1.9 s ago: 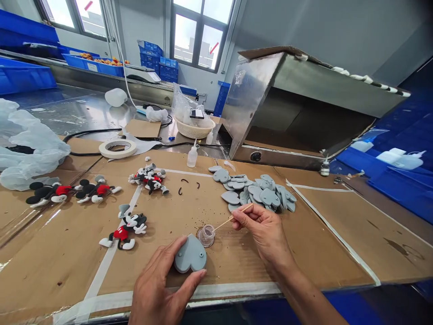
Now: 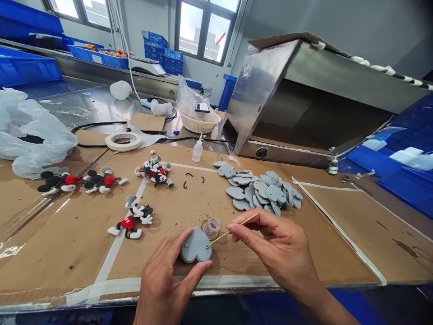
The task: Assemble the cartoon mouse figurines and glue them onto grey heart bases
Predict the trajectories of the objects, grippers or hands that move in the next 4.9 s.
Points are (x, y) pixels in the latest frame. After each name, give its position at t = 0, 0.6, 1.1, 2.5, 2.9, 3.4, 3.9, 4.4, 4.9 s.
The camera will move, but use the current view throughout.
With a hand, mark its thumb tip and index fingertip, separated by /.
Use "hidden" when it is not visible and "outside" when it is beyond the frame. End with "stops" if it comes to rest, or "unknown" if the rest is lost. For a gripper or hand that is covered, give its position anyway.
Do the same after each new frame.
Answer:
thin wooden glue stick: (233, 228) (234, 210) (235, 215) (235, 210) (237, 214) (234, 214) (216, 228) (209, 229) (219, 223)
right hand: (229, 223)/(232, 233) (233, 204)/(236, 210) (233, 207)/(238, 214) (236, 205)/(240, 206) (237, 207)/(240, 211) (235, 205)/(238, 211) (213, 218)/(217, 225) (208, 219)/(211, 227) (219, 212)/(222, 219)

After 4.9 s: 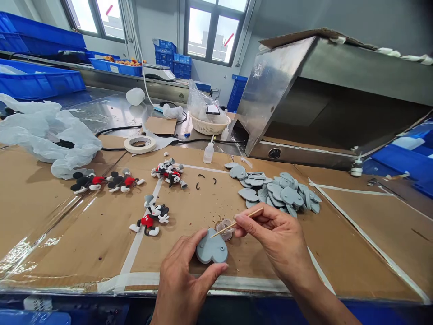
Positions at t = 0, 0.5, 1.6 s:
thin wooden glue stick: (235, 224) (252, 213) (225, 228)
right hand: (235, 213)/(238, 220) (250, 206)/(254, 212) (223, 218)/(227, 227)

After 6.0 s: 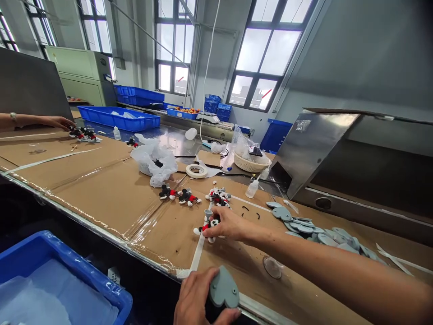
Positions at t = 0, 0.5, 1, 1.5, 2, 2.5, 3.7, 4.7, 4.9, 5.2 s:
grey heart base: (224, 289) (222, 266) (222, 270) (218, 268) stops
cartoon mouse figurine: (210, 225) (247, 259) (235, 260) (229, 247) (233, 253) (233, 253) (231, 255) (227, 256) stops
left hand: (236, 307)/(218, 269) (222, 282)/(219, 252) (223, 271)/(227, 259) (216, 256)/(219, 250) (222, 257)/(226, 254) (223, 253)/(224, 250) (214, 261)/(219, 254) (209, 259)/(216, 256) stops
right hand: (204, 235)/(210, 224) (237, 264)/(243, 263) (225, 272)/(228, 245) (227, 259)/(226, 251) (227, 265)/(229, 257) (226, 265)/(231, 260) (228, 264)/(230, 255) (224, 263)/(224, 253) (225, 263)/(226, 256) (225, 263)/(224, 258)

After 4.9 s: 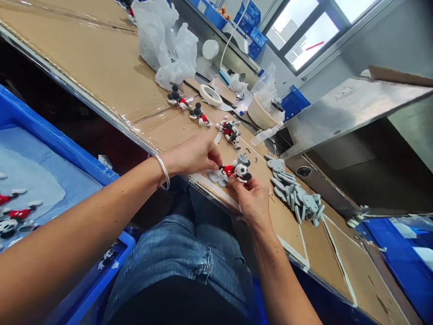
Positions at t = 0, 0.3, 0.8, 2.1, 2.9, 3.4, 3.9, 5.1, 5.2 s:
left hand: (216, 168)/(223, 170) (217, 170)/(221, 169) (220, 171)/(219, 169) (219, 174)/(214, 173) (213, 172)/(213, 172) (222, 173)/(214, 170) (218, 174)/(213, 174) (226, 174)/(217, 175) (228, 175)/(218, 176)

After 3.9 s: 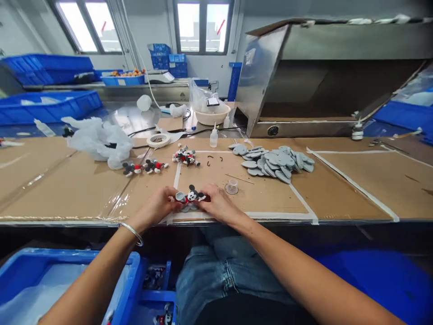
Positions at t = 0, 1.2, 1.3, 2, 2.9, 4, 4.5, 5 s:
grey heart base: (187, 208) (186, 206) (185, 206) (185, 204) (189, 204) (182, 219) (179, 222) (176, 205)
cartoon mouse figurine: (189, 198) (185, 197) (185, 196) (190, 200) (191, 200) (188, 231) (183, 240) (175, 213)
left hand: (182, 205)/(180, 207) (186, 202)/(185, 204) (186, 202)/(185, 205) (184, 204)/(179, 209) (183, 204)/(181, 208) (173, 227)/(179, 221) (170, 235)/(170, 221) (171, 214)/(171, 209)
right hand: (194, 200)/(196, 200) (195, 199)/(195, 201) (195, 200)/(194, 200) (197, 201)/(196, 204) (196, 203)/(195, 204) (194, 214)/(187, 209) (191, 218)/(186, 214) (193, 210)/(181, 207)

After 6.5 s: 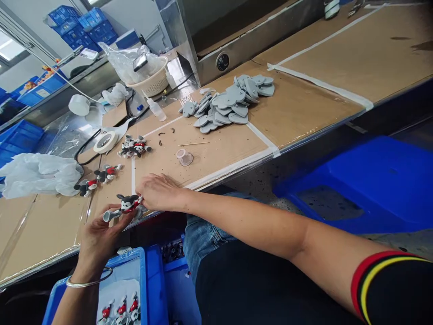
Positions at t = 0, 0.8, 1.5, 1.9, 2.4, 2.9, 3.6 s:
grey heart base: (138, 213) (134, 211) (138, 212) (141, 211) (136, 209) (101, 212) (77, 233)
cartoon mouse figurine: (127, 206) (123, 206) (131, 208) (135, 206) (131, 205) (101, 194) (84, 211)
right hand: (145, 198)/(143, 198) (138, 205)/(139, 196) (139, 205)/(144, 198) (140, 204)/(146, 198) (132, 208)/(141, 203) (95, 208)/(102, 207) (66, 233)/(86, 217)

